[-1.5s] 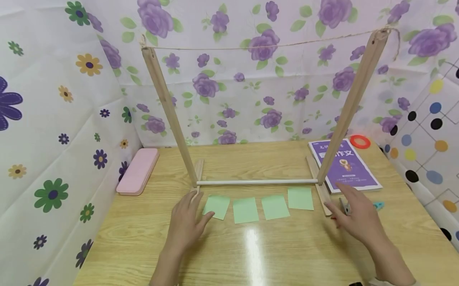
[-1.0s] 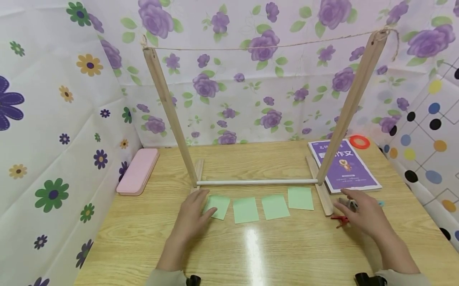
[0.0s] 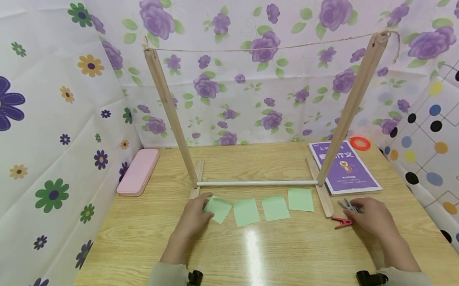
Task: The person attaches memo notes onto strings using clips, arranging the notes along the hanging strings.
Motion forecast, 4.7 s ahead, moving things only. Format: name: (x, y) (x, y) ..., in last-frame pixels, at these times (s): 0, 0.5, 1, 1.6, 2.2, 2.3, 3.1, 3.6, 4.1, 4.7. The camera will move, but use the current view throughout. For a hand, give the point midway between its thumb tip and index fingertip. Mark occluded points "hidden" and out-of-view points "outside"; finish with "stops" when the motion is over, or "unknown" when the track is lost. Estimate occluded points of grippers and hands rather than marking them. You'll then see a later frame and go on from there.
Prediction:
green memo note: (218, 209) (214, 201) (212, 197) (212, 188) (209, 166) (209, 162) (203, 134) (197, 123) (192, 115) (184, 97)
gray clip: (349, 206) (349, 198) (354, 193) (339, 188) (307, 177) (301, 172) (266, 135) (242, 108) (212, 63) (181, 34)
left hand: (212, 203) (209, 201) (206, 198) (202, 187) (197, 169) (197, 165) (187, 139) (182, 128) (177, 120) (169, 106)
right hand: (341, 206) (340, 198) (342, 190) (333, 185) (305, 175) (299, 170) (267, 131) (244, 103) (213, 56) (179, 30)

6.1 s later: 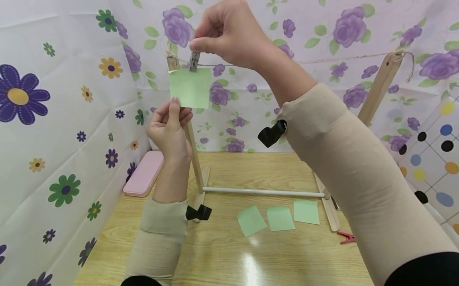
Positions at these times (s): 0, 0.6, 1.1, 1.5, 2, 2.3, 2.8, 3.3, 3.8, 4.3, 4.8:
red clip: (347, 238) (347, 238) (347, 238) (347, 238) (347, 238) (347, 238) (347, 238) (347, 238) (347, 238) (355, 239) (355, 232)
left hand: (175, 100) (175, 98) (177, 99) (181, 100) (184, 105) (188, 111) (212, 152) (230, 190) (240, 209) (240, 220) (237, 219)
right hand: (192, 49) (188, 53) (186, 56) (188, 43) (211, 72) (238, 143) (289, 180) (321, 192) (332, 215) (341, 237) (345, 235)

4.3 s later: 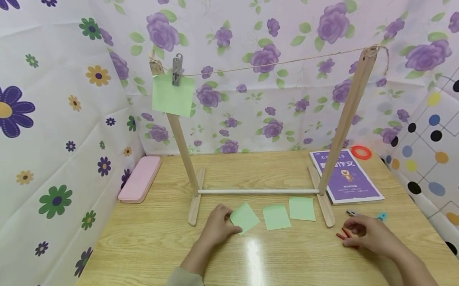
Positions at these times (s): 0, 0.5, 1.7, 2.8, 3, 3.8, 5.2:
green memo note: (245, 218) (239, 215) (226, 180) (230, 138) (229, 133) (227, 110) (226, 95)
red clip: (346, 234) (346, 227) (337, 200) (284, 132) (276, 116) (236, 61) (226, 71)
left hand: (236, 220) (232, 220) (217, 180) (219, 144) (218, 140) (215, 123) (215, 110)
right hand: (336, 232) (339, 230) (331, 197) (286, 130) (278, 114) (235, 50) (218, 59)

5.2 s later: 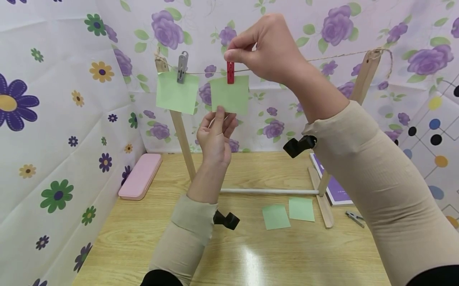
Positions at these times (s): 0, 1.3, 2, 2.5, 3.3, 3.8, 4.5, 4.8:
green memo note: (276, 217) (276, 217) (276, 217) (276, 217) (276, 217) (276, 217) (267, 218) (265, 218)
left hand: (218, 109) (217, 106) (219, 113) (225, 148) (250, 203) (261, 210) (255, 219) (253, 223)
right hand: (223, 58) (221, 54) (262, 109) (284, 161) (324, 194) (343, 204) (349, 223) (350, 220)

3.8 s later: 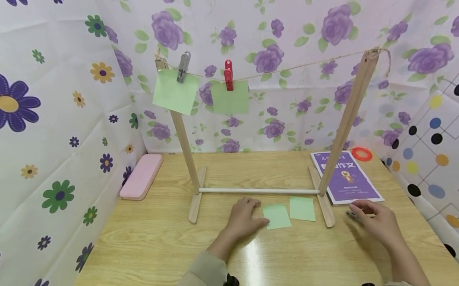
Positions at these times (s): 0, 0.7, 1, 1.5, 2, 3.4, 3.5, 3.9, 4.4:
green memo note: (277, 216) (267, 218) (265, 218) (271, 216) (267, 218) (255, 202) (256, 201) (260, 188) (264, 164)
gray clip: (354, 215) (354, 219) (353, 217) (356, 216) (360, 214) (358, 205) (356, 204) (348, 193) (345, 167)
left hand: (261, 209) (256, 219) (254, 223) (260, 220) (259, 219) (247, 209) (247, 204) (247, 188) (247, 167)
right hand: (344, 204) (350, 223) (351, 220) (354, 214) (357, 209) (359, 202) (357, 200) (347, 191) (341, 167)

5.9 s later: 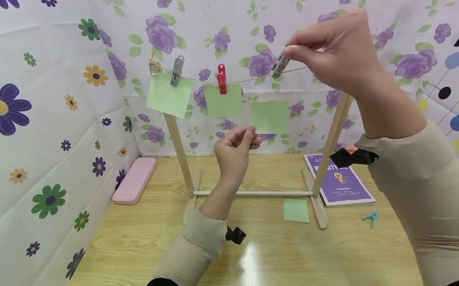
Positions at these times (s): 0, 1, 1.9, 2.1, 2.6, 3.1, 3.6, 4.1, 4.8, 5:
green memo note: (269, 118) (269, 111) (268, 108) (268, 108) (267, 108) (267, 107) (268, 107) (268, 105) stops
gray clip: (280, 64) (274, 76) (271, 83) (270, 84) (270, 83) (269, 82) stops
left hand: (251, 129) (253, 125) (252, 122) (252, 122) (251, 121) (251, 120) (253, 120) (252, 119) (254, 118) (253, 122)
right hand: (282, 52) (271, 64) (267, 72) (267, 74) (265, 80) (265, 79) (263, 75) (282, 53) (312, 114) (314, 133)

